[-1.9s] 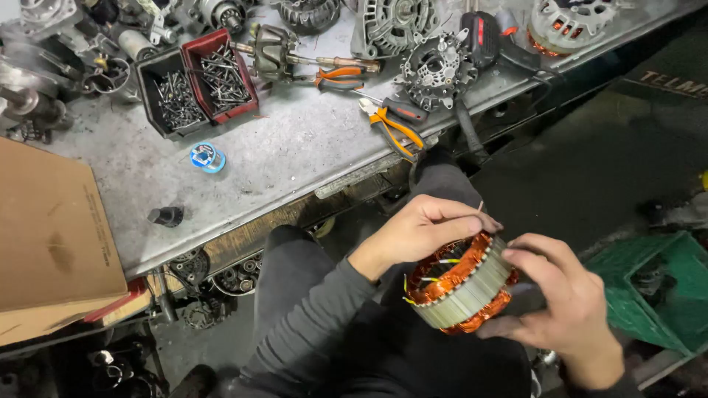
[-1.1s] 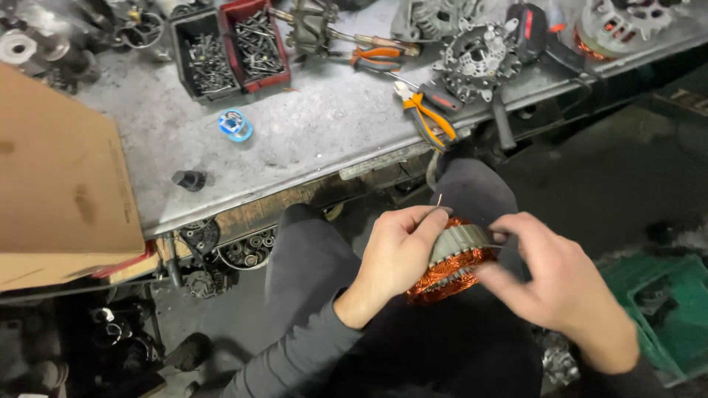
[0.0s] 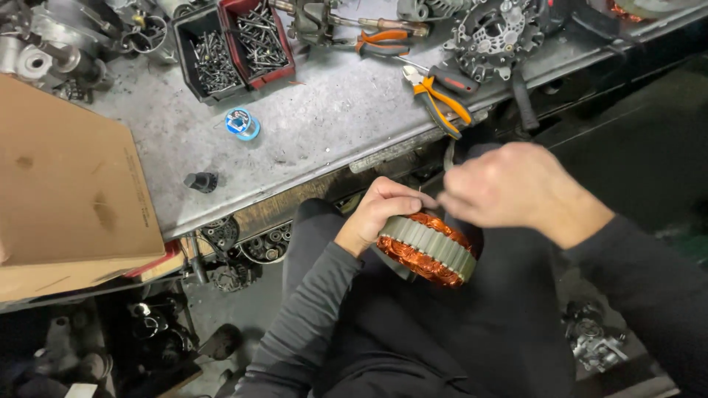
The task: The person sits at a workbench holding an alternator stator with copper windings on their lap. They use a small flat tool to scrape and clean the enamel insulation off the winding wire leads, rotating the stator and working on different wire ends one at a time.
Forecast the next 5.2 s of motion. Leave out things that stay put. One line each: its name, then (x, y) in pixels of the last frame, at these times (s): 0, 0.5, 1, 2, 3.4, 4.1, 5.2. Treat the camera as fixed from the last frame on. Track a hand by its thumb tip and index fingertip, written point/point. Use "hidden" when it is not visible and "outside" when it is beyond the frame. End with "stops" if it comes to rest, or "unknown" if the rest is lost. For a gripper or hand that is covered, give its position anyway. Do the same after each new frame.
copper-wound alternator stator: (427, 248) (425, 254) (376, 299) (494, 237) (516, 261) (536, 268) (567, 290)
small flat blue-grey scraper blade: (438, 190) (439, 173) (488, 309) (561, 261) (584, 182) (607, 163) (592, 197)
left hand: (416, 205)/(433, 203) (398, 209)/(401, 222) (383, 303)/(368, 263) (497, 171)/(502, 193) (526, 205)/(530, 204) (547, 208)/(542, 211) (578, 233)/(573, 232)
right hand: (444, 194)/(476, 191) (459, 178)/(488, 177) (460, 332)/(475, 264) (495, 275)/(538, 239) (576, 191)/(621, 225) (587, 189)/(628, 221) (598, 210)/(652, 238)

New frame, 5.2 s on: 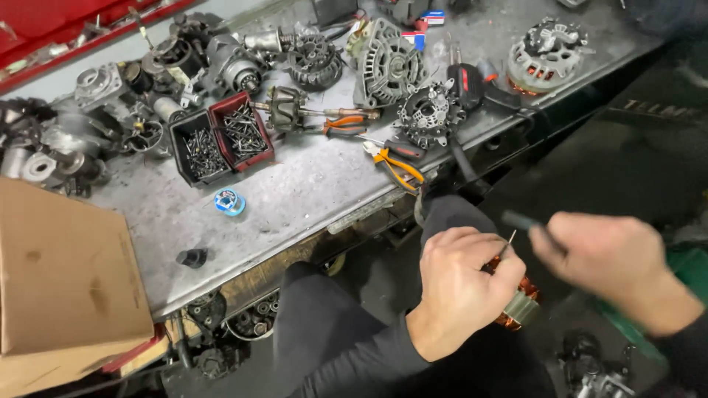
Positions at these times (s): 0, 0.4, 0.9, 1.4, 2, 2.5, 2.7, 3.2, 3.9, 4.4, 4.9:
copper-wound alternator stator: (514, 301) (498, 295) (482, 283) (470, 277) (492, 283) (473, 280) (473, 277) (484, 289) (502, 289) (487, 279) (469, 269)
small flat blue-grey scraper blade: (524, 223) (522, 237) (499, 228) (537, 190) (581, 325) (525, 254) (505, 229) (506, 215) (521, 216) (537, 194) (484, 221)
left hand: (509, 251)/(507, 251) (502, 250)/(502, 243) (471, 236)/(479, 233) (452, 237)/(458, 240) (454, 220)/(464, 235) (462, 231)/(468, 223) (464, 226)/(469, 219) (478, 234)/(481, 226) (496, 233)/(498, 228) (490, 229)/(492, 221) (463, 228)/(468, 219)
right hand: (531, 233)/(577, 250) (526, 230)/(562, 245) (506, 210)/(541, 228) (542, 193)/(567, 213) (511, 327)/(566, 282) (525, 332)/(538, 290) (524, 231)/(524, 220) (520, 224)/(550, 241) (524, 232)/(556, 251) (533, 211)/(563, 231) (490, 220)/(515, 223)

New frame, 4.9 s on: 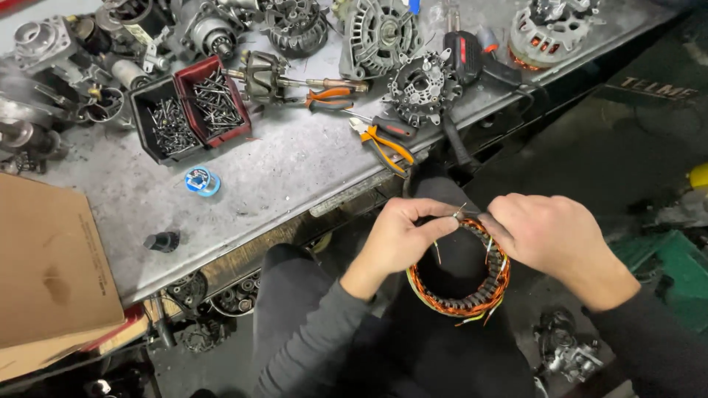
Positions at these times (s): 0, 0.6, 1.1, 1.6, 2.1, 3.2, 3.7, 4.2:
copper-wound alternator stator: (458, 268) (463, 273) (459, 270) (469, 302) (471, 305) (464, 301) (457, 301) (435, 284)
small flat blue-grey scraper blade: (476, 217) (473, 211) (486, 209) (549, 296) (506, 252) (481, 240) (535, 205) (503, 306)
left hand: (453, 223)/(459, 213) (453, 229)/(458, 218) (447, 228)/(451, 210) (461, 258)/(462, 239) (476, 256)/(472, 245) (466, 256)/(467, 244) (453, 256)/(451, 240) (396, 249)/(405, 232)
right hand: (482, 216)/(509, 219) (477, 219)/(510, 220) (490, 227)/(495, 231) (526, 303)/(519, 275) (512, 238)/(520, 231) (487, 246)/(515, 240) (545, 218)/(563, 223) (501, 317)/(493, 280)

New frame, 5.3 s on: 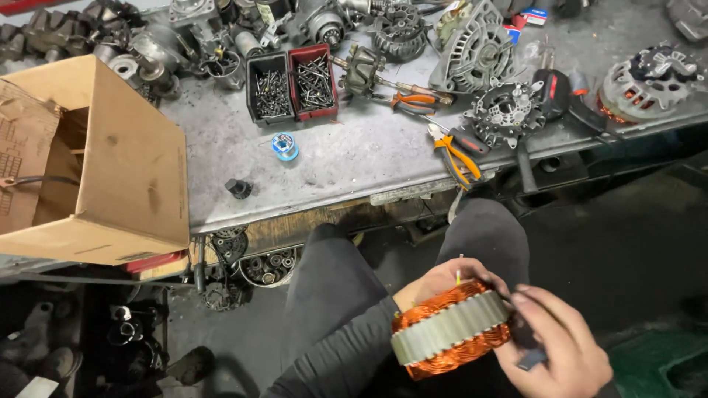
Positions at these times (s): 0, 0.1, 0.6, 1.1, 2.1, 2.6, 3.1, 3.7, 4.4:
copper-wound alternator stator: (451, 329) (457, 329) (479, 278) (482, 282) (472, 298) (494, 294) (496, 297) (521, 318) (507, 304)
small flat blue-grey scraper blade: (532, 359) (548, 375) (522, 321) (575, 273) (592, 262) (628, 291) (625, 289) (596, 345) (566, 288)
left hand: (469, 286)/(481, 281) (475, 277)/(487, 281) (495, 254)/(475, 211) (512, 243)/(515, 246) (547, 294)/(524, 304) (569, 315)/(547, 324) (574, 318)/(548, 325) (594, 367)/(576, 353) (557, 284)/(551, 280)
right hand: (501, 323)/(523, 294) (500, 327)/(534, 302) (508, 283)/(525, 273) (581, 284)/(582, 275) (593, 280)/(626, 314) (629, 309)/(663, 353) (627, 304)/(658, 345) (599, 359)/(630, 388) (569, 290)/(586, 305)

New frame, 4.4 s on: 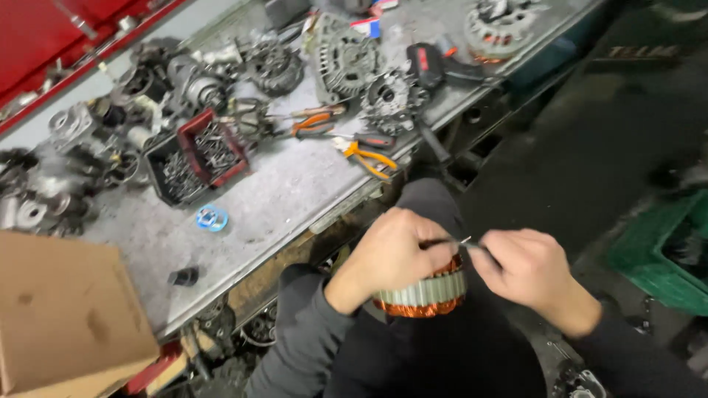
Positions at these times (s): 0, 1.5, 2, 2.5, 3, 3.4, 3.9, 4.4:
copper-wound alternator stator: (420, 287) (410, 266) (417, 270) (420, 278) (411, 280) (417, 272) (429, 228) (436, 212)
small flat blue-grey scraper blade: (469, 245) (457, 331) (452, 330) (456, 326) hidden hidden hidden hidden
left hand: (450, 250)/(450, 246) (435, 311)/(425, 291) (430, 298)/(426, 280) (415, 287)/(391, 252) (410, 321)/(389, 280) (410, 321)/(403, 284) (409, 214)/(400, 216) (427, 194)/(423, 188)
right hand: (471, 247)/(491, 252) (441, 307)/(455, 295) (441, 303)/(464, 305) (450, 295)/(465, 301) (443, 288)/(432, 280) (440, 276)/(435, 261) (442, 219)/(454, 192) (425, 236)/(446, 185)

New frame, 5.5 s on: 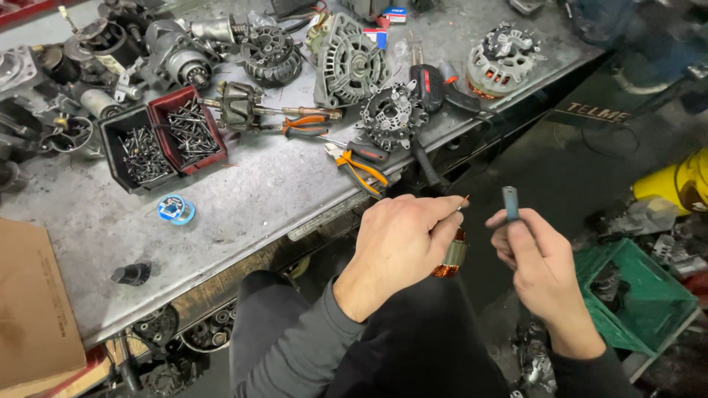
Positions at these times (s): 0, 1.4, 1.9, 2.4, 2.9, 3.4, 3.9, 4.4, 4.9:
copper-wound alternator stator: (449, 252) hidden hidden hidden (337, 235) (312, 214) (357, 212) (368, 217) (374, 222)
small flat blue-grey scraper blade: (511, 205) hidden hidden (455, 245) (408, 184) (385, 189) (417, 201) (433, 208) (433, 220)

